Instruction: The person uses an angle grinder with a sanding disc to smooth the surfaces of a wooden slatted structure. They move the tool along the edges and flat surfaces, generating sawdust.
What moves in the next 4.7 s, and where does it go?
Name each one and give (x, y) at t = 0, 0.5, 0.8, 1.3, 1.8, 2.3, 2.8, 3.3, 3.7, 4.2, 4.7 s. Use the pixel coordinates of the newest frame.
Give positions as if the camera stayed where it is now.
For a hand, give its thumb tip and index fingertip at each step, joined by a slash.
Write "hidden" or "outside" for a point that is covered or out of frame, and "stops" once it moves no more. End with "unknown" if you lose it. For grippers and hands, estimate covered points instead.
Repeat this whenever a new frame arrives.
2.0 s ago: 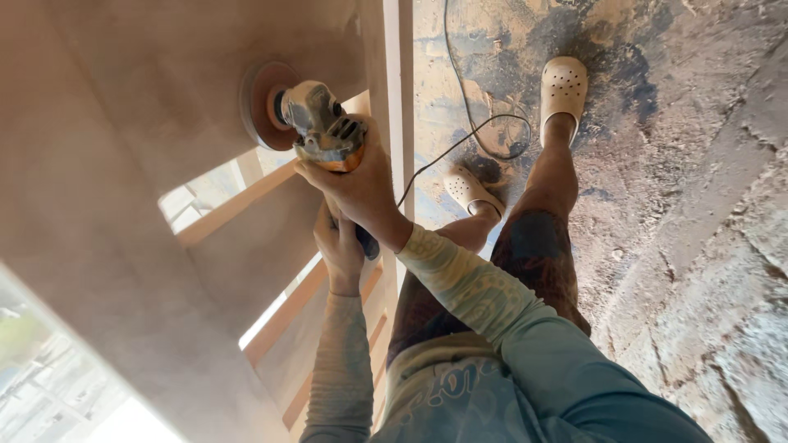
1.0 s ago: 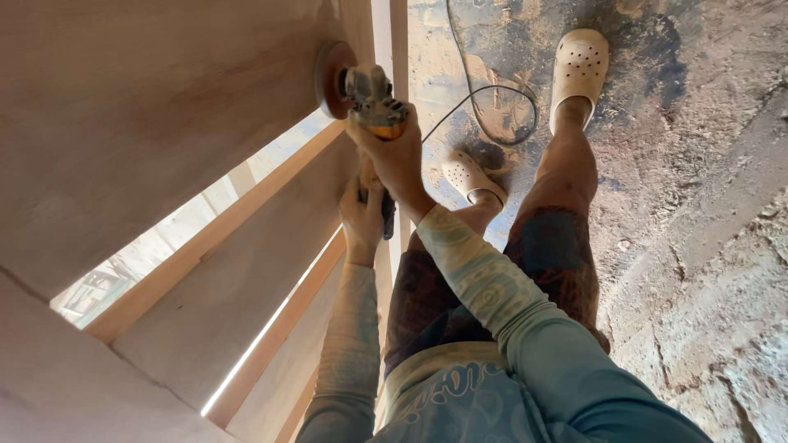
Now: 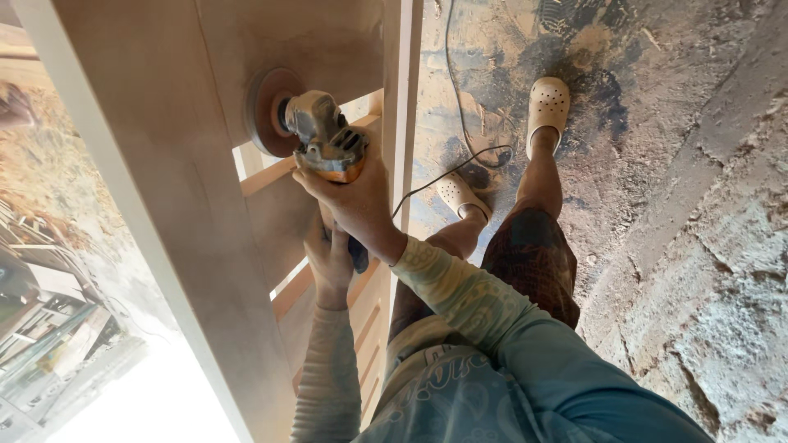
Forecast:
orange angle grinder with sanding disc: (327, 153) (360, 114) (399, 79) (417, 47) (411, 47) (413, 51) (383, 50) (411, 36) outside outside outside
left hand: (342, 216)/(343, 209) (372, 174)/(368, 175) (402, 128)/(398, 134) (416, 94)/(411, 103) (413, 97)/(411, 107) (412, 96)/(409, 108) (390, 105)/(388, 115) (420, 115)/(400, 114) (502, 58)/(480, 79) (424, 20)/(415, 38) outside/(360, 13)
right hand: (298, 172)/(331, 137) (341, 131)/(370, 104) (383, 83)/(403, 71) (403, 43)/(419, 41) (401, 46)/(417, 42) (397, 48)/(414, 45) (364, 53)/(387, 35) (385, 51)/(397, 22) outside outside outside

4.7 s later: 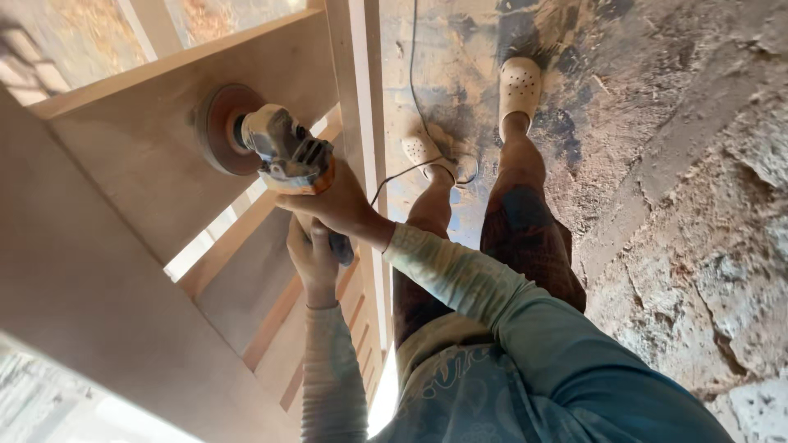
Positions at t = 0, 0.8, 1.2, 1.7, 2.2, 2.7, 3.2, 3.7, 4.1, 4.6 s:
orange angle grinder with sanding disc: (293, 167) (374, 93) (373, 80) (304, 117) (326, 93) (337, 106) (276, 146) (252, 167) (238, 166) (235, 177)
left hand: (319, 223)/(320, 208) (383, 136)/(374, 141) (382, 123)/(374, 131) (336, 165)/(340, 169) (346, 145)/(350, 156) (356, 154)/(351, 153) (304, 208)/(305, 200) (280, 222)/(285, 211) (283, 233)/(291, 221) (272, 237)/(286, 223)
right hand: (282, 199)/(287, 165) (364, 105)/(362, 100) (363, 92)/(358, 85) (304, 150)/(305, 123) (321, 120)/(325, 94) (328, 132)/(329, 119) (260, 184)/(260, 172) (227, 202)/(225, 181) (228, 214)/(225, 193) (219, 217)/(220, 198)

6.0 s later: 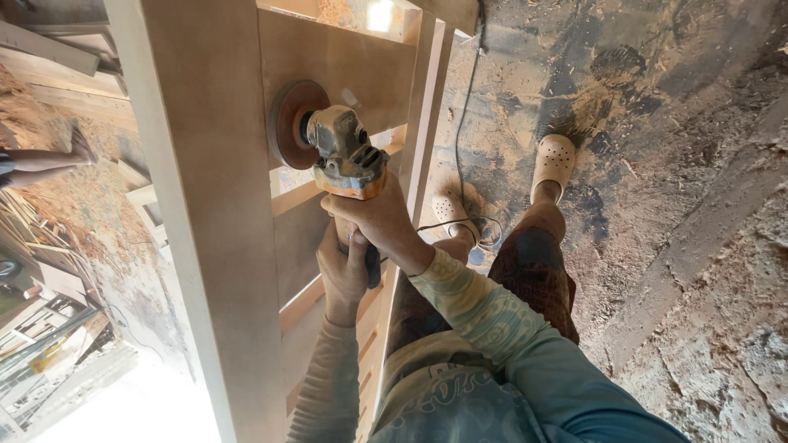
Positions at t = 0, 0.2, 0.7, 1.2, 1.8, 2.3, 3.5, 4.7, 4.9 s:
orange angle grinder with sanding disc: (347, 172) (346, 159) (351, 127) (357, 96) (348, 159) (349, 201) (370, 159) (381, 127) (377, 119)
left hand: (362, 228)/(362, 230) (362, 215)/(361, 214) (367, 187)/(365, 189) (371, 155)/(366, 159) (360, 217)/(360, 209) (361, 256)/(360, 245) (378, 214)/(366, 200) (385, 181)/(377, 183) (380, 180)/(369, 180)
right hand: (325, 202)/(329, 185) (326, 187)/(330, 170) (326, 154)/(331, 138) (329, 120)/(336, 112) (323, 184)/(330, 178) (326, 229)/(330, 216) (352, 185)/(353, 179) (357, 141)/(358, 133) (350, 139)/(351, 127)

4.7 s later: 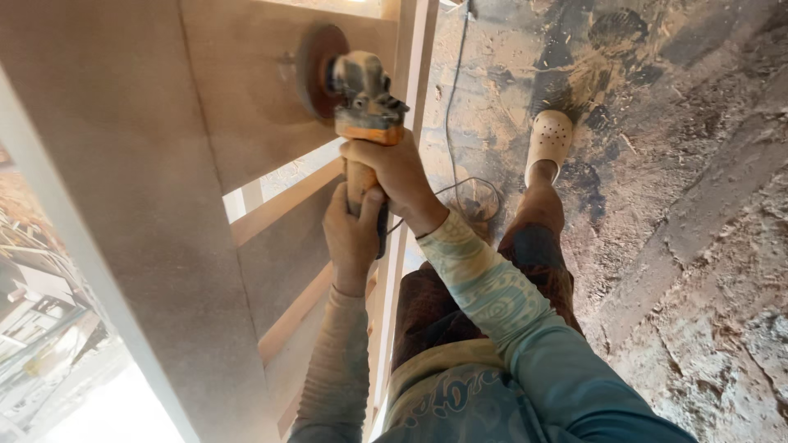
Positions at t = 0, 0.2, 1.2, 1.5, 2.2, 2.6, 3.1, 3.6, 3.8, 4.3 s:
orange angle grinder with sanding disc: (366, 126) (361, 118) (359, 177) (332, 201) (378, 157) (407, 137) (397, 131) (405, 135) (381, 123) (457, 144)
left hand: (375, 187)/(365, 187) (369, 187)/(356, 185) (373, 237)/(361, 232) (353, 265)/(344, 254) (393, 211)/(380, 207) (415, 184)/(402, 187) (403, 182)/(391, 182) (407, 177)/(394, 177) (394, 172)/(384, 171) (465, 206)/(445, 211)
right hand: (338, 146)/(340, 135) (330, 145)/(330, 129) (339, 204)/(337, 187) (310, 231)/(310, 212) (361, 178)/(362, 165) (394, 155)/(393, 149) (381, 149)/(381, 137) (385, 145)/(383, 133) (369, 146)/(369, 133) (440, 156)/(440, 144)

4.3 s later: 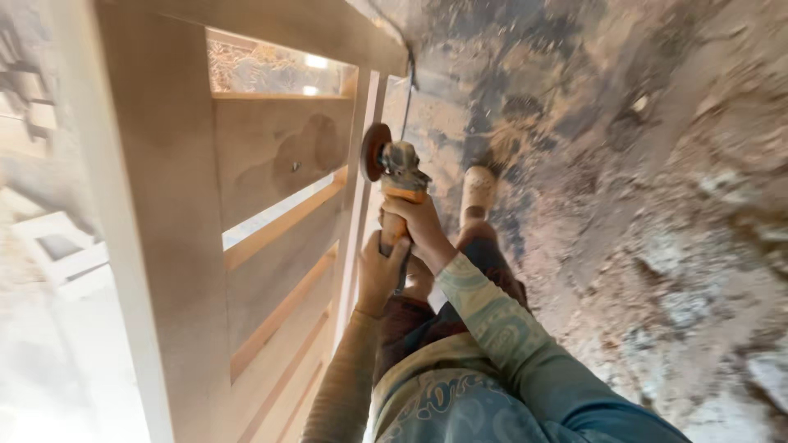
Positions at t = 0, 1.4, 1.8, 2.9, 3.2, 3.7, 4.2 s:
orange angle grinder with sanding disc: (400, 194) (434, 429) (439, 386) (461, 312) (485, 360) outside outside
left hand: (406, 241)/(391, 246) outside/(465, 420) (430, 441)/(428, 410) (422, 436)/(406, 409) outside/(407, 435) outside (413, 411)/(414, 399)
right hand: (387, 203)/(388, 194) (414, 418)/(418, 409) (414, 387)/(416, 375) (447, 308)/(445, 296) (474, 351)/(471, 333) outside/(527, 425) outside

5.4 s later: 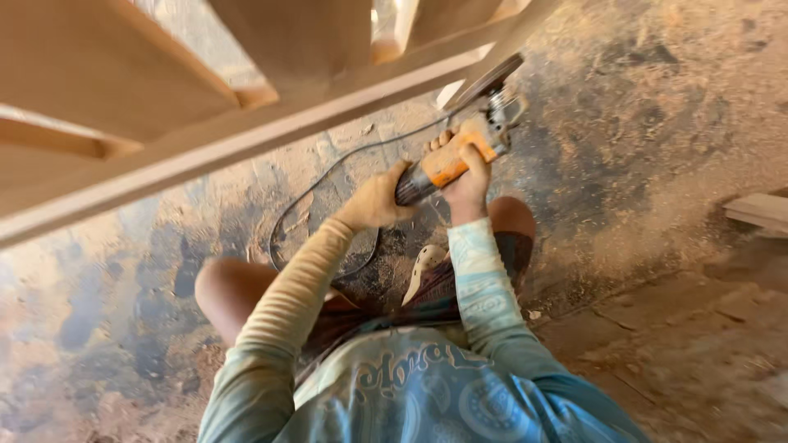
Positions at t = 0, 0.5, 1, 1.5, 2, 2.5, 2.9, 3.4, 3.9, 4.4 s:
orange angle grinder with sanding disc: (458, 153) (418, 155) (400, 157) (403, 154) (446, 137) (419, 138) (396, 125) (403, 98) (476, 73) (487, 65)
left hand: (420, 204)/(419, 167) (365, 214)/(377, 167) (344, 202)/(359, 170) (349, 198)/(346, 180) (392, 333)/(402, 330) (347, 209)/(346, 209) (386, 173)/(368, 133) (422, 131)/(406, 107) (460, 107)/(446, 78) (468, 105)/(455, 74)
right hand: (461, 146)/(455, 129) (416, 155)/(417, 136) (398, 150)/(403, 133) (394, 147)/(405, 131) (440, 127)/(454, 106) (413, 137)/(421, 120) (377, 135)/(386, 122) (393, 117)/(405, 95) (456, 85)/(468, 68) (460, 80)/(470, 58)

